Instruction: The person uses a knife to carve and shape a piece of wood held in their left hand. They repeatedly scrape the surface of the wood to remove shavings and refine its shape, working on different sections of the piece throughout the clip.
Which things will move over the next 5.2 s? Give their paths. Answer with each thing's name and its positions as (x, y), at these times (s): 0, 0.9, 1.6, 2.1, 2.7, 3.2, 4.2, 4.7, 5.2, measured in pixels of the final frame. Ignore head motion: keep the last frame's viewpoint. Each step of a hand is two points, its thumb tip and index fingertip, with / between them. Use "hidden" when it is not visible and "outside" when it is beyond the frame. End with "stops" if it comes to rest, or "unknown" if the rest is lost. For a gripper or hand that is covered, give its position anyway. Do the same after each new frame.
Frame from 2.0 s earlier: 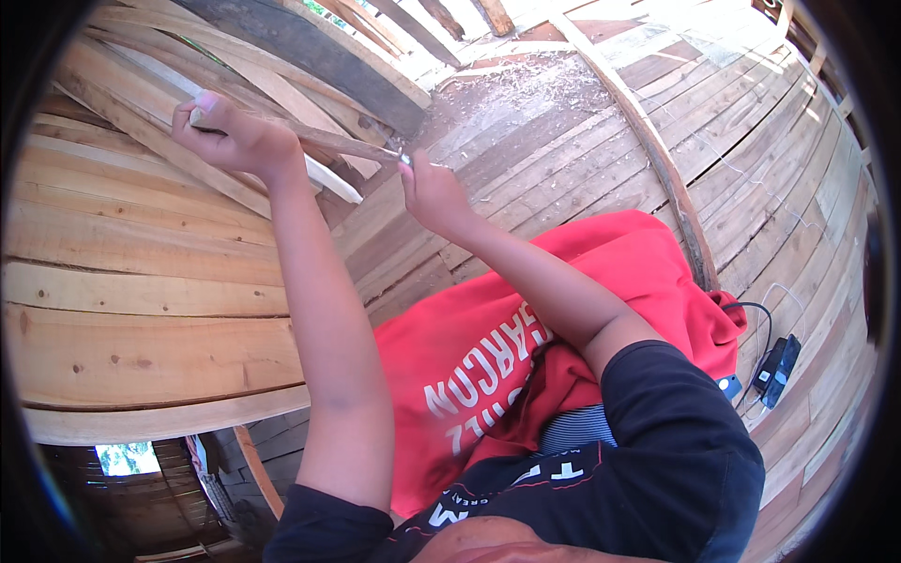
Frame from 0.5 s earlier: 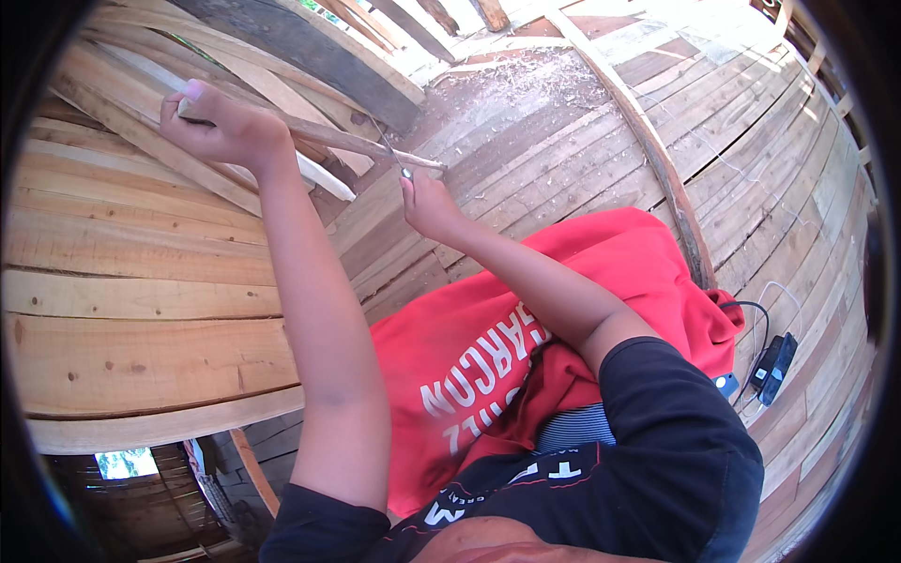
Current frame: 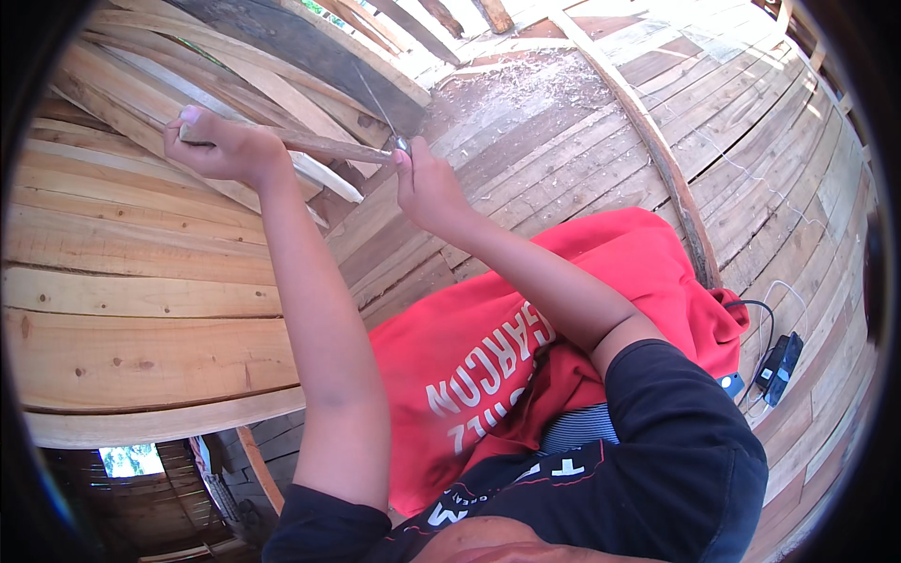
long carved wooden piece: (310, 144) (342, 122) (306, 192) (337, 254) (409, 245) (455, 121) (306, 248) (324, 250) (327, 240)
dark-handled knife: (398, 141) (451, 178) (446, 185) (451, 185) (450, 185) (521, 73) (457, 146) (434, 193) (412, 214)
left hand: (186, 109)/(191, 112) (215, 59)/(215, 67) (196, 186)/(192, 192) (245, 315)/(241, 324) (413, 332)/(365, 336) (369, 309)/(369, 281) (233, 230)/(255, 226) (254, 263)/(283, 283) (267, 251)/(291, 276)
right hand: (396, 160)/(407, 164) (439, 183)/(448, 192) (437, 189)/(452, 212) (441, 193)/(451, 207) (424, 187)/(422, 193) (471, 97)/(494, 97) (450, 149)/(456, 167) (437, 197)/(451, 214) (420, 214)/(436, 219)

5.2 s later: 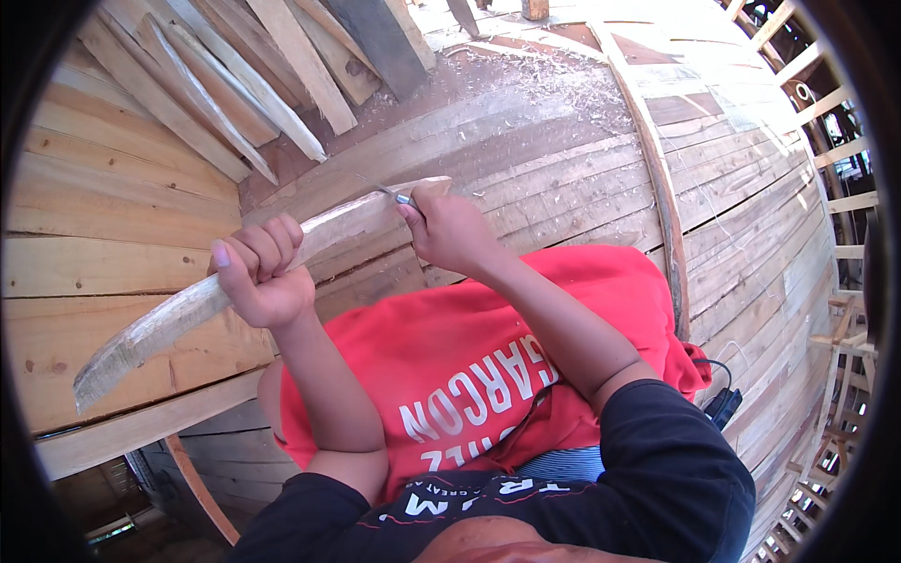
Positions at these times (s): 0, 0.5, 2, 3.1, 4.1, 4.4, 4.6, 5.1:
long carved wooden piece: (310, 235) (299, 232) (296, 239) (291, 234) (293, 235) (299, 233) (300, 239) (297, 240)
dark-handled knife: (400, 198) (418, 192) (423, 189) (424, 190) (417, 187) (430, 188) (411, 189) (401, 196)
left hand: (219, 243)/(249, 279) (211, 237)/(244, 273) (220, 234)/(249, 273) (212, 236)/(245, 273) (212, 240)/(241, 275) (215, 240)/(244, 274) (219, 253)/(243, 283) (215, 262)/(240, 288)
right hand: (412, 203)/(425, 211) (421, 198)/(437, 210) (421, 196)/(438, 205) (429, 198)/(443, 203) (420, 197)/(437, 208) (427, 195)/(439, 204) (420, 195)/(434, 209) (418, 194)/(436, 212)

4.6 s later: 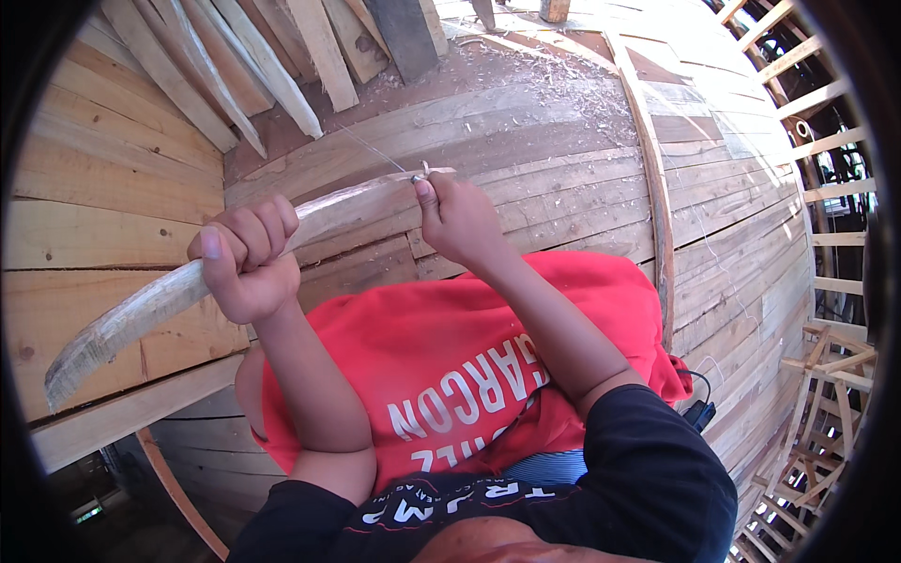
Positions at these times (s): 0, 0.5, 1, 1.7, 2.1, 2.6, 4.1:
long carved wooden piece: (304, 221) (301, 222) (281, 219) (313, 216) (354, 213) (338, 219) (329, 209)
dark-handled knife: (414, 177) (403, 183) (468, 182) (420, 188) (463, 174) (427, 179) (417, 179)
left hand: (210, 231)/(234, 267) (205, 241)/(229, 273) (192, 232)/(218, 270) (222, 247)/(245, 272) (287, 261)/(281, 281) (265, 261)/(265, 282) (243, 233)/(255, 270)
right hand: (423, 184)/(434, 200) (422, 183)/(436, 203) (469, 187)/(483, 201) (439, 173)/(448, 210) (479, 168)/(476, 191) (447, 172)/(452, 197) (448, 165)/(445, 193)

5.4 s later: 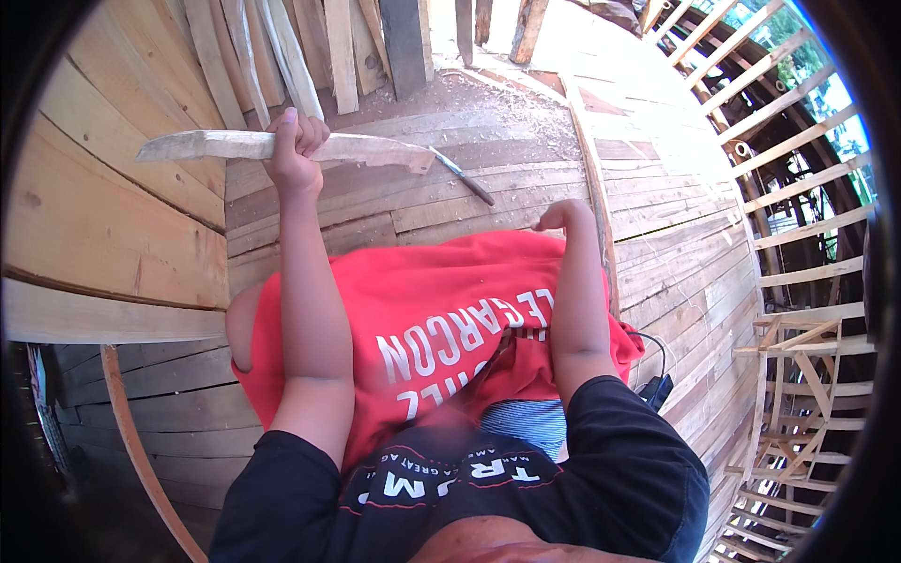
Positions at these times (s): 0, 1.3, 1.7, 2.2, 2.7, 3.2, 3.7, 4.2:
long carved wooden piece: (282, 145) (123, 65) hidden (156, 19) (246, 102) (203, 159) (210, 176) (197, 186)
red cloth with white lettering: (429, 331) (405, 351) (393, 319) (398, 321) (389, 344) (406, 364) stops
right hand: (534, 228)/(550, 227) (261, 233)/(256, 183) (316, 145)/(330, 123) (491, 213)/(508, 198) (403, 251)/(396, 225) (393, 283)/(365, 268) (402, 255)/(390, 219) (473, 180)/(483, 170)

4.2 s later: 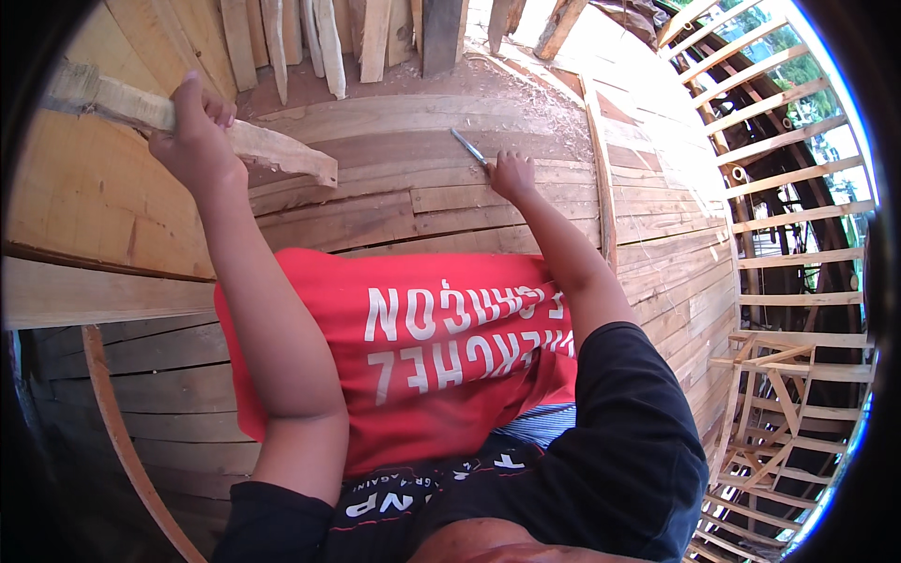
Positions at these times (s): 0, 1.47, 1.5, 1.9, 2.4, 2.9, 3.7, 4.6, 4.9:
long carved wooden piece: (225, 132) (213, 136) (212, 137) (220, 135) (240, 119) (246, 114) (259, 108) (241, 113) (234, 115)
dark-handled knife: (483, 162) (348, 160) stops
left hand: (197, 75)/(197, 122) (163, 88)/(166, 133) (163, 87)/(166, 131) (172, 83)/(174, 126) (189, 68)/(188, 114) (195, 61)/(191, 106) (209, 57)/(205, 102) (190, 63)/(192, 109) (190, 65)/(192, 106)
right hand: (492, 167)/(502, 159) (506, 176)/(514, 146) (509, 174)/(518, 143) (500, 245)/(475, 224) (521, 242)/(502, 216) (569, 160)/(559, 171) (514, 142)/(512, 129) (463, 156)/(474, 129) (417, 203)/(403, 167)

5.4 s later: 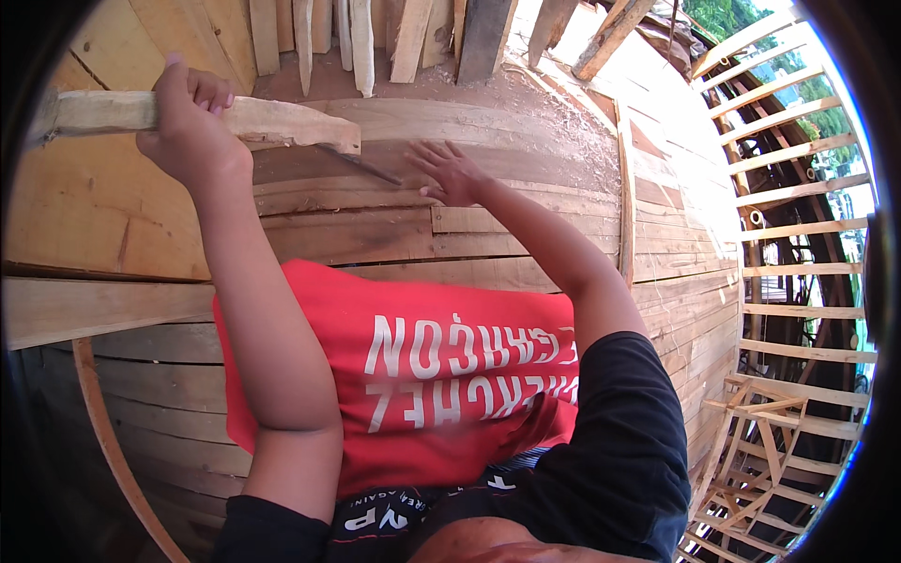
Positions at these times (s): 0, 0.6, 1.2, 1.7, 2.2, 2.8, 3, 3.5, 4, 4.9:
long carved wooden piece: (232, 117) (220, 116) (230, 109) (369, 109) (365, 145) (378, 158) (402, 163) (397, 160) (392, 161) (409, 115)
dark-handled knife: (363, 165) (353, 165) (505, 121) (554, 138) (467, 184) (470, 177) (460, 175) (476, 174) (482, 190) (486, 160)
left hand: (179, 56)/(179, 112) (181, 56)/(182, 107) (194, 53)/(196, 105) (411, 73)/(383, 128) (422, 119)/(388, 162) (404, 139)/(374, 166) (404, 132)/(374, 173) (426, 126)/(389, 168) (396, 123)/(361, 167) (368, 53)/(363, 82)
right hand: (420, 190)/(410, 152) (380, 163)/(404, 156) (501, 150)/(514, 146) (544, 147)/(531, 152) (467, 195)/(471, 197) (473, 177)/(473, 193) (471, 173)/(466, 191) (482, 177)/(480, 186) (492, 188)/(492, 205) (484, 164)/(470, 197)

